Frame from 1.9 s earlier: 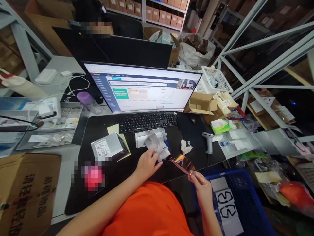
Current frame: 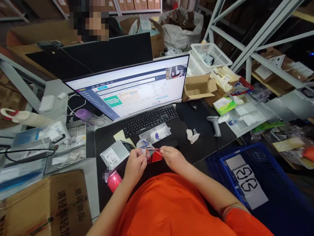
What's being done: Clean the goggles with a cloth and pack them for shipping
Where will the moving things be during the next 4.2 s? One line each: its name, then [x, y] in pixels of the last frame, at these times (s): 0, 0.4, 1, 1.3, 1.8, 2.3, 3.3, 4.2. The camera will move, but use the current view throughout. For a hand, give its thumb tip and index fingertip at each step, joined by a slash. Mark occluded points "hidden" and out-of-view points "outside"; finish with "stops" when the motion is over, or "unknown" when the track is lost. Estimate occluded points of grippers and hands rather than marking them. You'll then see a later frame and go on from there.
red mirrored goggle lens: [155, 154] [151, 154] [145, 157] [144, 160] hidden hidden hidden hidden
grey drawstring pouch: [144, 147] [139, 149] [139, 150] [139, 151] [144, 155] [149, 157] [156, 155] [153, 184]
left hand: [145, 157]/[144, 163] [144, 163]/[144, 170] [137, 162]/[134, 173] [137, 165]/[136, 176] [143, 166]/[142, 167] [141, 155]/[141, 153] [152, 162]/[151, 165] [151, 196]/[149, 205]
right hand: [162, 154]/[157, 155] [161, 153]/[156, 159] [152, 155]/[149, 158] [150, 159]/[148, 160] [151, 159]/[150, 161] [161, 161]/[157, 164] [166, 162]/[162, 161] [159, 193]/[159, 192]

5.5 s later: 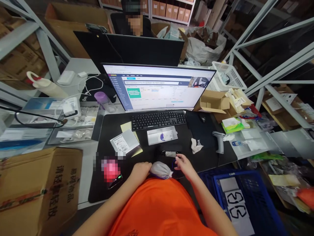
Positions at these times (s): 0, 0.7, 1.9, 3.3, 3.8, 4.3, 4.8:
grey drawstring pouch: [161, 170] [189, 152] [164, 152] hidden hidden hidden hidden
black zippered goggle case: [168, 153] [170, 158] [167, 159] [164, 155] [171, 163] [163, 160] [173, 163]
left hand: [153, 172]/[151, 169] [159, 167]/[164, 154] [156, 167]/[163, 158] [157, 155]/[156, 153] [175, 164]/[173, 160] [163, 160]/[163, 153] [164, 162]/[164, 156]
right hand: [176, 157]/[175, 156] [185, 160]/[187, 153] [163, 151]/[164, 147] [172, 159]/[170, 145] [168, 162]/[164, 152] [165, 154]/[161, 154] [188, 152]/[184, 155]

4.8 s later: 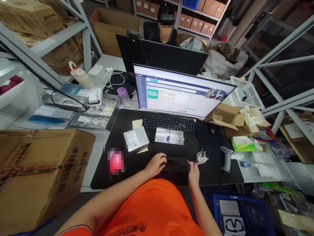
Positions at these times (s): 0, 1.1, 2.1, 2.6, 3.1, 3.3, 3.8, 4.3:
black zippered goggle case: [176, 168] [180, 155] [165, 138] [162, 137] [182, 152] [182, 163] [179, 167] [183, 164]
silver inner box tray: [169, 136] [169, 136] [166, 138] [163, 138] [177, 152] [180, 165] [178, 168] [183, 166]
silver box sleeve with goggle picture: [136, 139] [136, 139] [125, 147] [120, 155] [121, 162] [130, 163] [146, 166] [151, 161]
left hand: [168, 165]/[168, 160] [169, 163]/[169, 142] [119, 156]/[107, 140] [110, 169]/[91, 151] [100, 182]/[98, 150] [111, 183]/[110, 146] [133, 182]/[131, 153] [137, 170]/[140, 151]
right hand: [193, 161]/[188, 164] [191, 158]/[196, 147] [179, 138]/[177, 140] [169, 147]/[167, 128] [185, 165]/[186, 140] [186, 178]/[183, 148] [185, 177]/[178, 157] [193, 164]/[193, 153]

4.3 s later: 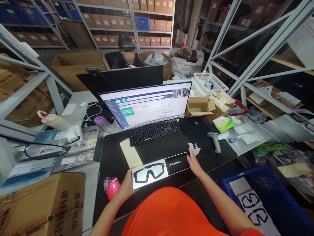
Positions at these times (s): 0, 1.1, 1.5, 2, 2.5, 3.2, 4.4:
silver box sleeve with goggle picture: [150, 174] [156, 176] [160, 176] [160, 169] stops
left hand: [137, 188]/[134, 168] [144, 192]/[139, 171] [150, 186]/[141, 167] [140, 147]/[138, 145] [143, 141]/[140, 136] [145, 143]/[142, 138] [143, 142]/[140, 138]
right hand: [185, 159]/[184, 149] [182, 158]/[174, 155] [176, 163]/[173, 160] [192, 124]/[194, 119] [191, 123]/[192, 119] stops

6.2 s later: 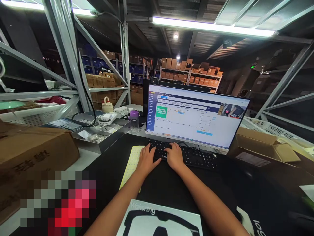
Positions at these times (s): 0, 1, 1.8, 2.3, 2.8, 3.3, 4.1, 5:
left hand: [159, 158]/[156, 149] [158, 158]/[157, 150] [159, 159]/[156, 149] [162, 149]/[159, 143] [163, 154]/[161, 147] stops
right hand: [170, 152]/[165, 150] [167, 153]/[165, 151] [166, 154]/[164, 151] [167, 154]/[165, 152] [206, 147]/[203, 145] [241, 170]/[242, 164] [241, 171]/[242, 164] [241, 171]/[240, 165]

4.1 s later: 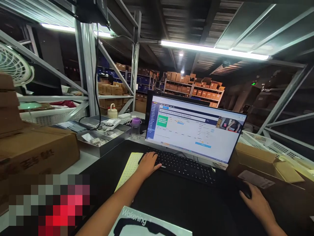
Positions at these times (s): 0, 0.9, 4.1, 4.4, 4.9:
black computer mouse: [245, 189] [247, 189] [256, 199] [242, 183] [245, 187]
left hand: [160, 163]/[158, 156] [160, 163]/[159, 156] [193, 181]/[191, 167] [161, 158]/[159, 152] [157, 157]/[154, 152]
right hand: [242, 189]/[243, 182] [242, 189]/[241, 182] [264, 221]/[262, 207] [239, 185]/[241, 179] [242, 188]/[243, 181]

